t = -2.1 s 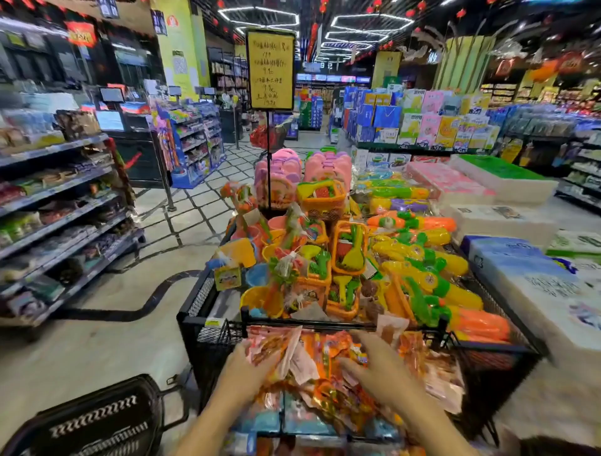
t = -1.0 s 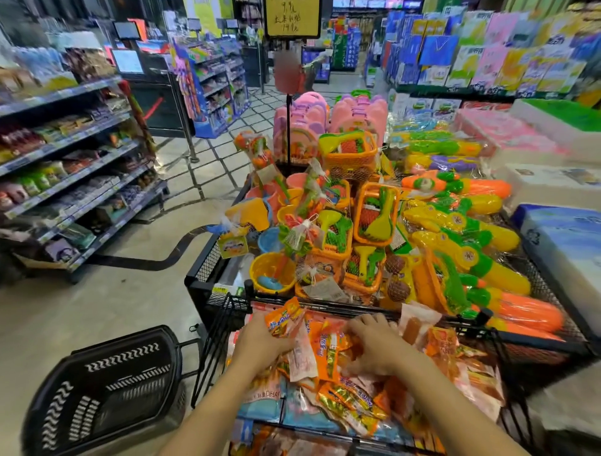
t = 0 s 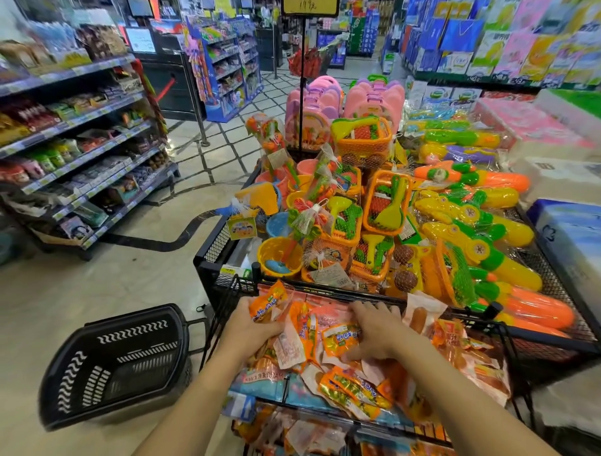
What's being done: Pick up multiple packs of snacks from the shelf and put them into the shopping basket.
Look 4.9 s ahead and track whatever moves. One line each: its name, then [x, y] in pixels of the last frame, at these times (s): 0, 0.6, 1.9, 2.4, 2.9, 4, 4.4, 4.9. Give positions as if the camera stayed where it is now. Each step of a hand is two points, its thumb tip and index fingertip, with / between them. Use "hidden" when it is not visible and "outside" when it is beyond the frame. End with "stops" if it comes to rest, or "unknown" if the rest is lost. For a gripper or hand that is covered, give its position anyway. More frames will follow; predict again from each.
bunch of orange and white snack packs: [283, 329] [273, 320] [211, 298] [152, 314] outside outside outside [54, 320]
bunch of orange sausage snack packs: [355, 346] [360, 328] [329, 261] [271, 265] [59, 325] outside [30, 257] [104, 304]
left hand: [285, 326]/[263, 307] [273, 321]/[268, 320] [204, 302]/[196, 293] [141, 316]/[131, 307] outside outside outside [42, 312]/[34, 316]
right hand: [339, 358]/[350, 306] [337, 317]/[351, 296] [335, 238]/[340, 231] [282, 224]/[290, 216] [67, 279]/[88, 274] outside/[15, 231] [33, 238]/[46, 239] [103, 291]/[109, 294]

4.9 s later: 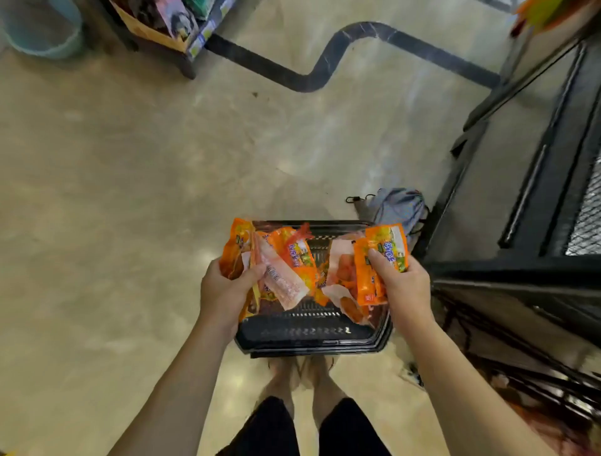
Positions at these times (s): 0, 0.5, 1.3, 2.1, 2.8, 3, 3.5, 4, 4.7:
bunch of orange and white snack packs: [273, 268] [288, 276] [283, 279] [303, 290] stops
bunch of orange sausage snack packs: [364, 271] [333, 278] [321, 280] [332, 297] stops
left hand: [265, 263]/[244, 255] [286, 273]/[271, 267] [289, 279]/[268, 272] [296, 313]/[286, 299] [433, 429]/[398, 329] outside/[535, 406] outside unknown
right hand: [371, 251]/[374, 253] [333, 270]/[338, 270] [317, 275]/[331, 270] [352, 312]/[363, 294] outside outside outside outside outside

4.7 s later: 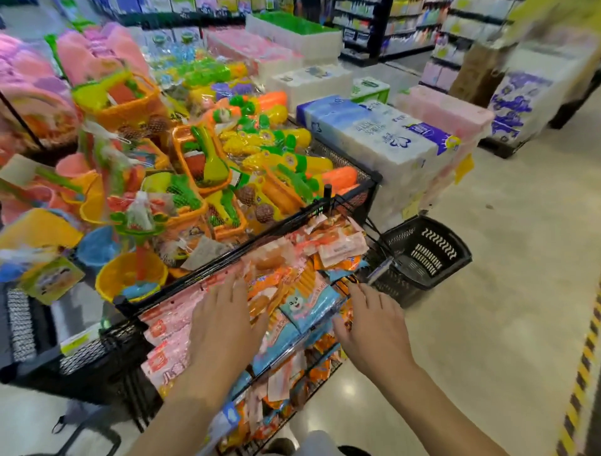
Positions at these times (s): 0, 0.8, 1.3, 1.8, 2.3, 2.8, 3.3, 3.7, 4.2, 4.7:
bunch of white and orange sausage packs: [268, 277] [268, 277] [268, 277] [267, 266] [261, 256] [250, 262] [121, 452] outside hidden hidden
bunch of orange corn sausage packs: [333, 243] [333, 243] [333, 243] [314, 234] [334, 213] [323, 221] [238, 317] outside outside outside
left hand: [268, 305]/[242, 270] [293, 286]/[260, 248] [286, 272]/[261, 237] [283, 263]/[266, 242] [270, 241]/[262, 231] [256, 242]/[241, 236] [112, 434]/[89, 426] unknown
right hand: [335, 322]/[353, 293] [311, 256]/[315, 207] [313, 261]/[312, 214] [316, 244]/[307, 218] [329, 215]/[332, 200] [318, 209]/[316, 203] [229, 295]/[223, 287] outside outside outside

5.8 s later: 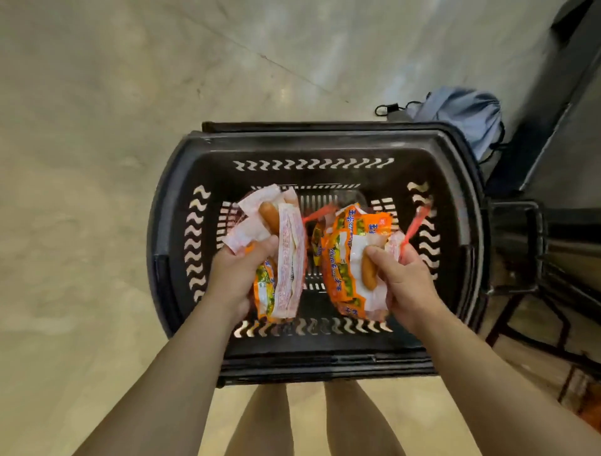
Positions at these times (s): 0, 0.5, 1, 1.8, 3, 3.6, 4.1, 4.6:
bunch of white and orange sausage packs: [272, 252] [280, 236] [283, 234] [296, 236] stops
bunch of orange corn sausage packs: [360, 260] [338, 242] [337, 238] [354, 247] stops
left hand: [279, 244]/[272, 231] [286, 231]/[279, 225] [291, 234]/[274, 225] unknown
right hand: [367, 250]/[372, 235] [337, 234]/[344, 225] [337, 234]/[361, 224] unknown

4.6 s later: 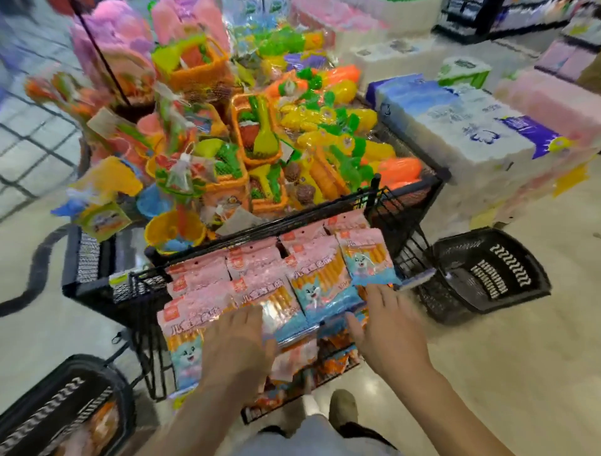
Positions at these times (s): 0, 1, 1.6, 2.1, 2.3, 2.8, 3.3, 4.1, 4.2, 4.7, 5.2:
pink and blue cod sausage packs: [269, 303] [269, 303] [275, 300] [284, 286] [321, 275] [493, 275] [590, 269] [556, 213] [552, 216] [512, 242] [459, 278]
pink and blue cod sausage packs: [321, 279] [321, 279] [322, 276] [356, 270] [397, 276] [595, 306] outside outside outside [552, 231] [485, 270]
left hand: [276, 322]/[259, 295] [278, 301]/[236, 297] [278, 304]/[262, 302] [289, 284]/[272, 295] [324, 277]/[309, 283] [505, 281]/[499, 274] outside/[598, 263] [563, 211]/[559, 207] [559, 214]/[553, 210] [517, 238]/[510, 237] [464, 277]/[459, 276]
right hand: [349, 317]/[369, 292] [316, 286]/[334, 285] [322, 283]/[333, 282] [354, 278]/[359, 271] [394, 283]/[399, 275] [592, 308]/[594, 301] outside outside outside [552, 233]/[549, 230] [485, 272]/[483, 269]

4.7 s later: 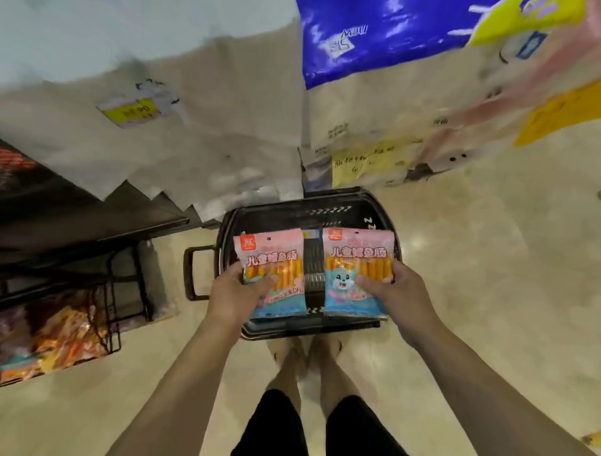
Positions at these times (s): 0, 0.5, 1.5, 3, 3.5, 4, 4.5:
pink and blue cod sausage packs: [272, 273] [285, 260] stops
pink and blue cod sausage packs: [358, 272] [328, 256] [317, 254] [317, 254] [317, 254] [317, 254] hidden
left hand: [277, 271]/[268, 263] [288, 262]/[284, 259] [289, 263]/[277, 259] outside outside outside outside
right hand: [355, 276]/[361, 264] [326, 259]/[328, 254] [325, 259]/[336, 251] outside outside outside outside

